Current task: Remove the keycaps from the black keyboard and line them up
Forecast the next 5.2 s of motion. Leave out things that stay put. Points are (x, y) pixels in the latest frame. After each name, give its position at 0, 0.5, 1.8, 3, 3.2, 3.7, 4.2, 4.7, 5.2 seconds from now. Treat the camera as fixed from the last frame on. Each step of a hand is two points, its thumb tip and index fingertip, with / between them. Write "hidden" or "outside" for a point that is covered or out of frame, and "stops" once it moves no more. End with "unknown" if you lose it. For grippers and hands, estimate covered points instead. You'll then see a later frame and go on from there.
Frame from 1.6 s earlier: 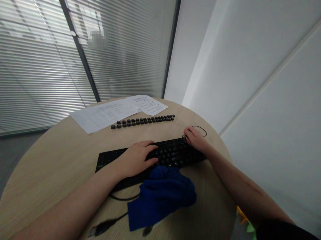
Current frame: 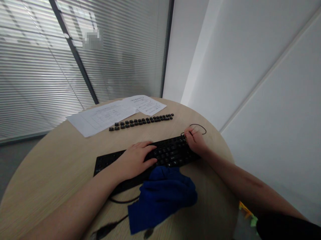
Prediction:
keycap puller: (189, 135) hidden (177, 150) (184, 127) (185, 124) (186, 117) (186, 111) (194, 123) (193, 132)
black keycap: hidden hidden (152, 144) (178, 126) (179, 122) (174, 118) stops
left hand: (155, 159)/(156, 148) (155, 158)/(157, 148) (155, 146)/(151, 149) (156, 154)/(156, 148) stops

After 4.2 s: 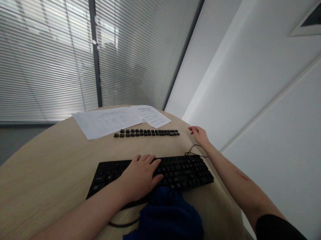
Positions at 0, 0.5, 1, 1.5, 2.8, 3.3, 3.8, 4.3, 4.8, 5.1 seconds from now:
keycap puller: (193, 131) (202, 145) (200, 154) (197, 153) (196, 154) (199, 155) (201, 156) (192, 178) (185, 183) (186, 182)
black keycap: hidden hidden hidden hidden hidden hidden (189, 155) (177, 167) (172, 171) (171, 168)
left hand: (163, 175)/(162, 161) (163, 173)/(162, 160) (163, 173)/(161, 160) (162, 173)/(161, 160) (163, 174)/(161, 160) (163, 174)/(161, 160) (162, 174)/(161, 160) (172, 170)/(169, 166) (171, 173)/(167, 175) (170, 171)/(167, 172)
right hand: (192, 127)/(189, 130) (207, 142)/(202, 143) (201, 146)/(197, 152) (197, 146)/(195, 152) (192, 152)/(191, 156) (198, 149)/(195, 155) (200, 150)/(196, 155) (189, 180)/(189, 183) (183, 199)/(187, 195) (184, 196)/(187, 192)

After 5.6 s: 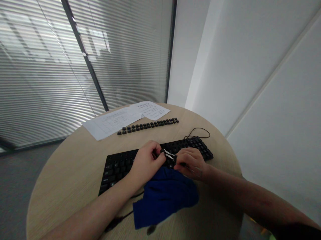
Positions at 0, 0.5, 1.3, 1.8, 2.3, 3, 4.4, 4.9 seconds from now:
keycap puller: (176, 159) (187, 148) (180, 158) (188, 146) hidden hidden (200, 135) (198, 134)
black keycap: (162, 151) (157, 145) (170, 156) (179, 144) (185, 120) (180, 121) stops
left hand: (162, 154)/(159, 156) (156, 147)/(155, 149) (169, 159)/(168, 159) (159, 151)/(161, 151) (156, 156)/(155, 148) (156, 157)/(155, 148) (161, 159)/(159, 147) (161, 159)/(160, 147)
right hand: (174, 168)/(177, 166) (183, 149)/(184, 153) (173, 160)/(172, 156) (179, 146)/(179, 143) (186, 121)/(186, 120) (182, 122)/(181, 121) (200, 127)/(197, 133) (197, 129)/(195, 133)

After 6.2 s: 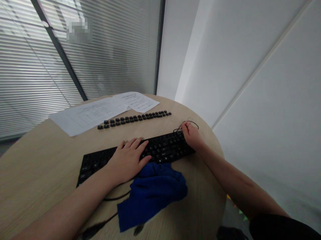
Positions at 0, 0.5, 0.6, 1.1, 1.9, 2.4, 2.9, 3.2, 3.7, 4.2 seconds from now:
keycap puller: (185, 128) (183, 127) (183, 127) (184, 128) (183, 130) (186, 130) (191, 127) (187, 132) (172, 156) (167, 158)
black keycap: hidden hidden hidden hidden hidden hidden (185, 131) (176, 131) (158, 148) (151, 147)
left hand: (149, 155)/(147, 142) (149, 155)/(148, 142) (149, 155)/(147, 142) (149, 155)/(147, 142) (149, 155)/(147, 142) (148, 155)/(146, 142) (149, 155)/(147, 142) (149, 154)/(148, 140) (157, 149)/(154, 150) (151, 150)/(148, 153)
right hand: (183, 125)/(181, 129) (181, 126)/(180, 129) (180, 126)/(179, 129) (181, 127)/(180, 130) (181, 128)/(180, 131) (184, 126)/(182, 130) (190, 123)/(187, 127) (185, 131)/(183, 133) (171, 160)/(168, 163) (165, 162)/(163, 163)

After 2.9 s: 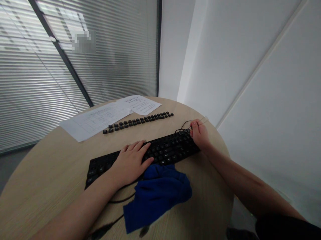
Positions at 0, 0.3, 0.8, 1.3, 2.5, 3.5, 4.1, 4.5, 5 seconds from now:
keycap puller: (194, 127) (189, 133) (174, 158) (169, 159) (171, 157) hidden hidden (182, 108) (198, 113)
black keycap: (187, 131) (177, 132) (159, 150) (153, 150) (160, 158) (177, 112) (174, 113) stops
left hand: (152, 157)/(150, 144) (152, 156)/(151, 143) (159, 151)/(156, 152) (154, 152)/(151, 155) (160, 160)/(159, 162) (149, 157)/(147, 144) stops
right hand: (192, 123)/(189, 128) (187, 132)/(185, 134) (173, 162)/(171, 164) (167, 163)/(166, 165) (165, 162)/(163, 157) (178, 114)/(178, 114) (175, 115)/(174, 114) (181, 108)/(177, 105) (205, 97)/(192, 107)

